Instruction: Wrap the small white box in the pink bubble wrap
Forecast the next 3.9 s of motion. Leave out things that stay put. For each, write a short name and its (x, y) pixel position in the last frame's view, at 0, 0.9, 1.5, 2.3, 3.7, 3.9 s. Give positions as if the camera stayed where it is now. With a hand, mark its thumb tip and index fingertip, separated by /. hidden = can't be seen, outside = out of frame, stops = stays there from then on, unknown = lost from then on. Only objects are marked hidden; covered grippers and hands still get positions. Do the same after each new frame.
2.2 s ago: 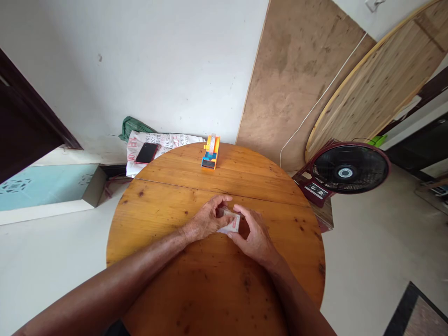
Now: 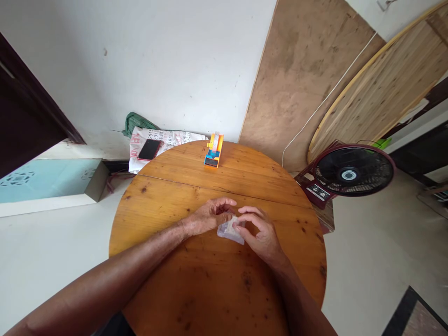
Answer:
small white box with red logo: (234, 228) (235, 235) (221, 253) hidden (233, 230) (233, 230)
pink bubble wrap sheet: (232, 230) (237, 230) (232, 239) (232, 229) (237, 222) (238, 224)
left hand: (237, 217)/(237, 206) (239, 229)/(241, 209) (239, 223)/(235, 228) (241, 224)/(239, 205) (233, 216)/(227, 212) unknown
right hand: (239, 225)/(238, 224) (257, 215)/(251, 216) (271, 203)/(265, 205) (237, 225)/(239, 209) (258, 207)/(255, 210) (256, 209)/(253, 212)

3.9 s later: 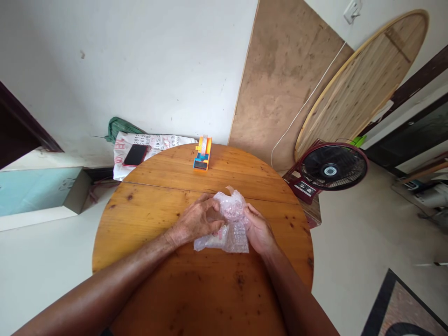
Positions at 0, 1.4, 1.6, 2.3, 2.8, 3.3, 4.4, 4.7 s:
small white box with red logo: (219, 234) (219, 234) (219, 234) (219, 234) (219, 234) (219, 234) (232, 225) (262, 232)
pink bubble wrap sheet: (227, 224) (223, 213) (224, 213) (223, 212) (214, 223) (214, 233) stops
right hand: (245, 208)/(242, 211) (254, 204)/(254, 204) (252, 203)/(252, 205) (257, 201)/(257, 199) (244, 221)/(236, 217) (238, 228)/(228, 216) (236, 234)/(231, 221) (266, 240)/(264, 222)

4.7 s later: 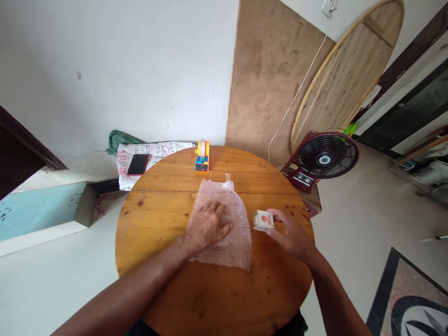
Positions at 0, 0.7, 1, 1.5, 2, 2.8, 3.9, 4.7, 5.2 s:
left hand: (229, 224)/(227, 211) (229, 228)/(227, 211) (217, 211)/(217, 209) (207, 207)/(205, 209) (220, 214)/(220, 215) (223, 224)/(223, 205) (220, 223)/(226, 210) (223, 238)/(230, 212) (222, 238)/(227, 216)
right hand: (269, 228)/(266, 213) (220, 203)/(220, 195) (228, 205)/(230, 193) (233, 206)/(233, 193) (231, 207)/(230, 194) (233, 207)/(232, 200) (238, 204)/(237, 196) (243, 204)/(241, 196) (273, 224)/(272, 213)

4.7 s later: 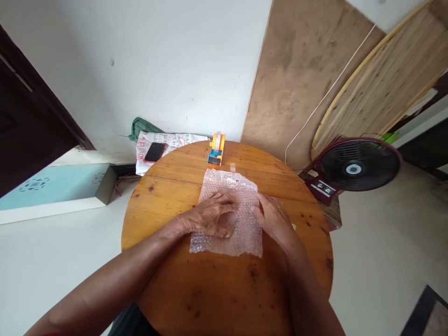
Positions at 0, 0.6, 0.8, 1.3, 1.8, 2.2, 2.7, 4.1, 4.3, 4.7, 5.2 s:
small white box with red logo: (293, 226) (289, 225) (258, 236) (234, 198) (244, 209) (229, 215) (232, 210) stops
pink bubble wrap sheet: (228, 213) (228, 213) (228, 213) (228, 213) (228, 213) (228, 213) (228, 213) (228, 213) (228, 213) (221, 216) (221, 203)
right hand: (255, 205)/(253, 196) (288, 232)/(288, 219) (249, 250)/(247, 218) (233, 200)/(228, 195) (240, 216)/(240, 206) (235, 226)/(234, 202) (240, 218)/(236, 200) (239, 221)/(241, 203) (241, 233)/(245, 226) (244, 247)/(234, 246) (246, 218)/(240, 221)

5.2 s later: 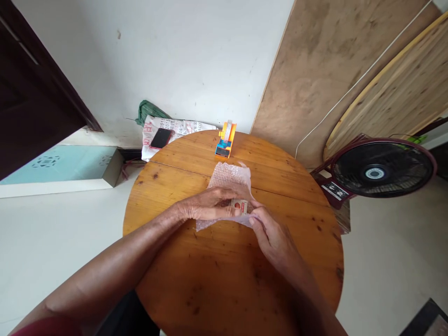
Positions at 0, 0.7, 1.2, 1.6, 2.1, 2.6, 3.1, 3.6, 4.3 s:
pink bubble wrap sheet: (228, 199) (234, 195) (248, 204) (247, 201) (245, 201) (243, 203) (242, 199) (237, 202) (239, 202)
left hand: (243, 214)/(255, 209) (235, 210)/(231, 211) (240, 212)/(231, 212) (240, 211)/(232, 214) (240, 209)/(231, 213) (239, 209)/(232, 208) (240, 208)/(238, 204) (223, 205)/(225, 200) (224, 214)/(211, 197)
right hand: (255, 218)/(248, 220) (250, 209)/(246, 209) (249, 211)/(249, 218) (250, 212)/(251, 217) (249, 211)/(251, 216) (251, 210)/(252, 206) (236, 226)/(237, 216) (239, 225)/(238, 219) (239, 225)/(240, 221)

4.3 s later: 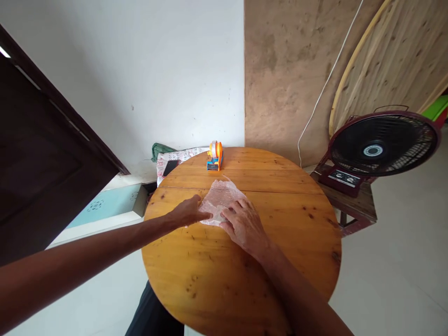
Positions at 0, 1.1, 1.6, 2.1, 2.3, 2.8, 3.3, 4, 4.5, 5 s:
pink bubble wrap sheet: (221, 203) (232, 203) (234, 206) (234, 205) (232, 206) (229, 207) (222, 205) (221, 204) (223, 208) (224, 209)
left hand: (212, 215)/(204, 204) (218, 220)/(225, 220) (221, 218)/(227, 217) (220, 219)/(228, 216) (220, 220)/(228, 218) (220, 227)/(228, 227) (221, 227)/(230, 225) (216, 223)/(214, 221) (225, 222)/(218, 222) (222, 221)/(217, 224)
right hand: (222, 221)/(225, 218) (228, 222)/(229, 213) (238, 217)/(237, 207) (240, 213)/(244, 211) (241, 218)/(245, 217) (238, 218)/(246, 224) (227, 211)/(230, 208) (223, 229)/(225, 199) (228, 230)/(222, 198) (234, 204)/(232, 212)

